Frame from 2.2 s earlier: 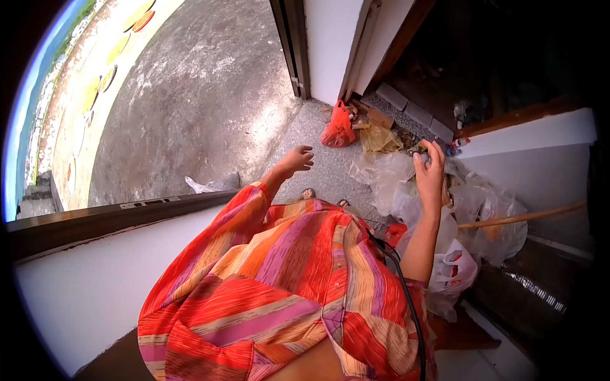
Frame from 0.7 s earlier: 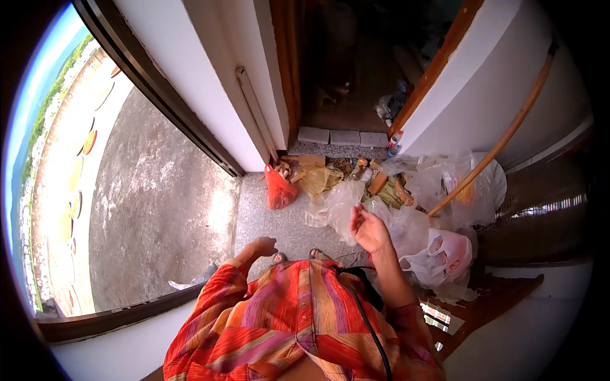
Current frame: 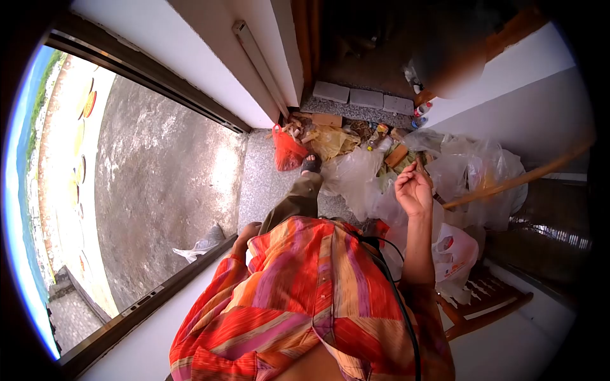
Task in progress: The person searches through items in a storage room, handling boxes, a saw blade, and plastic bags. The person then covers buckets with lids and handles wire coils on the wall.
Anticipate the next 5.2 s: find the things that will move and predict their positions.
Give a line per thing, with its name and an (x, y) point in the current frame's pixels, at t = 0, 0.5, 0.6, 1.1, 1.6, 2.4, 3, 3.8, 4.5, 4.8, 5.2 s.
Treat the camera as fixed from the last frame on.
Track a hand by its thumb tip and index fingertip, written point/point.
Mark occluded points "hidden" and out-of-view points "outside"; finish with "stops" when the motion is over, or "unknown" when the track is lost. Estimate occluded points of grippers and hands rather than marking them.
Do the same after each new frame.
left hand: (265, 226)/(262, 224) (263, 112)/(264, 112) (275, 102)/(278, 101) (372, 25)/(374, 30) (346, 45)/(344, 48) outside outside outside outside outside outside
right hand: (413, 170)/(416, 163) (443, 107)/(445, 100) (449, 106)/(451, 100) (477, 34)/(478, 30) (479, 11)/(479, 8) outside outside outside outside outside outside

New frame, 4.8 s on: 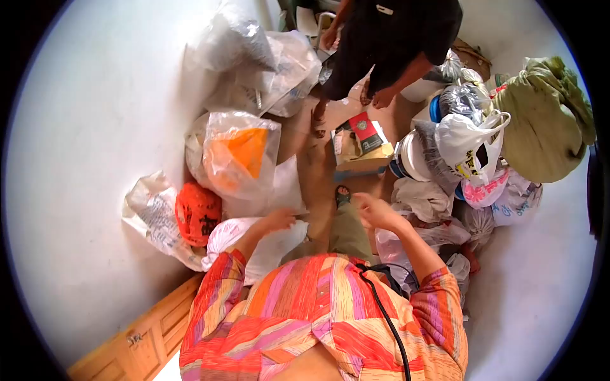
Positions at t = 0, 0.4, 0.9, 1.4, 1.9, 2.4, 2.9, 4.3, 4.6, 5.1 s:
small brown cardboard box with white label: (347, 143) (347, 143) (347, 143) (347, 143) (347, 143) (347, 143) (347, 143) (357, 164) (353, 172) (341, 141)
left hand: (295, 222)/(297, 214) (270, 249)/(272, 242) (315, 109)/(314, 99) (329, 180)/(328, 171) (321, 203)/(321, 196) (302, 208)/(303, 204) (339, 181)/(338, 181) (352, 158)/(347, 154) (351, 162)/(345, 158) (365, 135)/(364, 132)
right hand: (360, 212)/(357, 196) (363, 235)/(361, 220) (414, 208)/(410, 196) (434, 206)/(433, 197) (433, 211)/(432, 201) (413, 220)/(412, 210) (388, 212)/(387, 204) (384, 154)/(392, 157) (374, 164)/(383, 162) (385, 173)/(384, 173)

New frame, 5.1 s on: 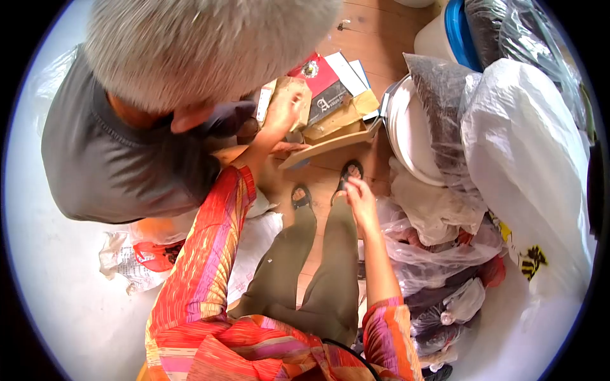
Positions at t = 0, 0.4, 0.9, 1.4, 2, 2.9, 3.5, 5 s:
small dark metal piece: hidden (350, 96) (344, 105) (355, 183) (324, 218) hidden hidden (292, 356)
left hand: (302, 103)/(300, 95) (354, 106)/(344, 93) (344, 110)/(347, 109) (344, 180)/(348, 179) (319, 227)/(317, 222) (312, 290)/(318, 295) (318, 325)/(330, 329) (279, 357)/(298, 347)
right hand: (348, 187)/(349, 180) (382, 208)/(381, 203) (367, 202)/(364, 195) (361, 185)/(356, 177) (330, 223)/(327, 219) (400, 282)/(396, 271) (478, 334)/(474, 316) outside

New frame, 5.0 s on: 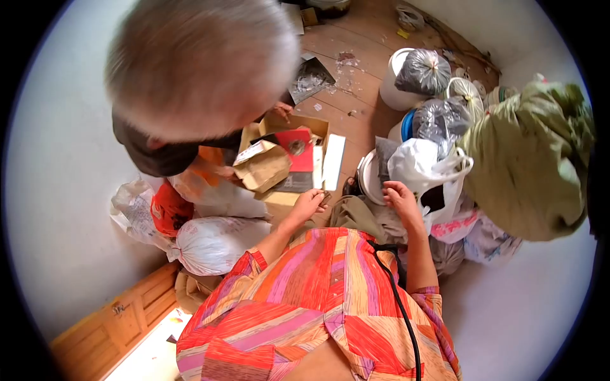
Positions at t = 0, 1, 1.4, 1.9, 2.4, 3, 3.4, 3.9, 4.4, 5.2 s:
left hand: (323, 193)/(327, 195) (251, 262)/(256, 259) (220, 301)/(222, 300) (225, 307)/(228, 305) (319, 277)/(320, 274) (329, 269)/(330, 267) (337, 280)/(336, 276) (332, 291)/(332, 288) (258, 293)/(261, 288) (174, 272)/(177, 270)
right hand: (389, 189)/(385, 184) (419, 132)/(418, 132) (387, 110)/(385, 104) (373, 100)/(369, 92) (318, 97)/(314, 100) (299, 113)/(296, 115) (281, 158)/(279, 155) (262, 192)/(262, 188) (208, 221)/(210, 219) (223, 183)/(228, 178)

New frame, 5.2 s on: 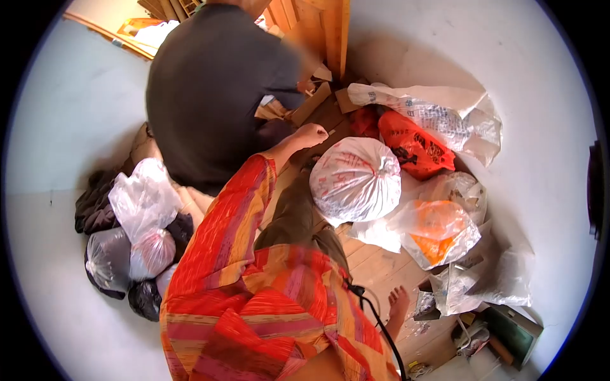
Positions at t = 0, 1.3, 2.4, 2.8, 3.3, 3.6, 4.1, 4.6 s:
small dark metal piece: hidden hidden hidden hidden (326, 129) (340, 148) (361, 182) (369, 176)
long thin saw blade: hidden hidden hidden (353, 115) (356, 116) (338, 116) (368, 141) (373, 133)
left hand: (327, 136)/(325, 138) (316, 85)/(315, 83) (315, 113)/(324, 96) (331, 132)/(335, 115) (324, 132)/(330, 126) (331, 146)/(333, 130) (279, 90)/(282, 86) (198, 14)/(198, 9)
right hand: (400, 290)/(401, 286) (350, 214)/(349, 219) (330, 122)/(324, 126) (349, 120)/(343, 124) (354, 133)/(347, 138) (333, 133)/(331, 142) (361, 172)/(363, 177) (371, 167)/(371, 171)

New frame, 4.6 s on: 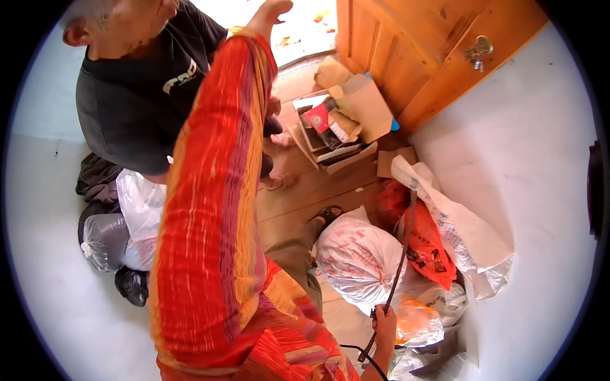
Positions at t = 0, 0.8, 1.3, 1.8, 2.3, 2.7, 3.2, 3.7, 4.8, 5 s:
small dark metal piece: (374, 313) (380, 306) (366, 315) (342, 346) (319, 353) (279, 308) (286, 334) outside outside outside
long thin saw blade: (397, 274) (399, 266) (392, 273) (365, 320) (345, 346) (322, 346) (305, 379) outside outside outside
left hand: (266, 14)/(268, 8) (306, 127)/(303, 127) (306, 144)/(303, 147) (327, 336)/(332, 332) (316, 352)/(320, 347) (282, 305)/(286, 307) (291, 334)/(294, 335) outside outside outside
right hand: (378, 307)/(377, 308) (384, 297)/(383, 300) (372, 307)/(370, 308) (349, 347)/(348, 341) (328, 361)/(328, 354) (303, 368)/(304, 364) outside outside outside outside

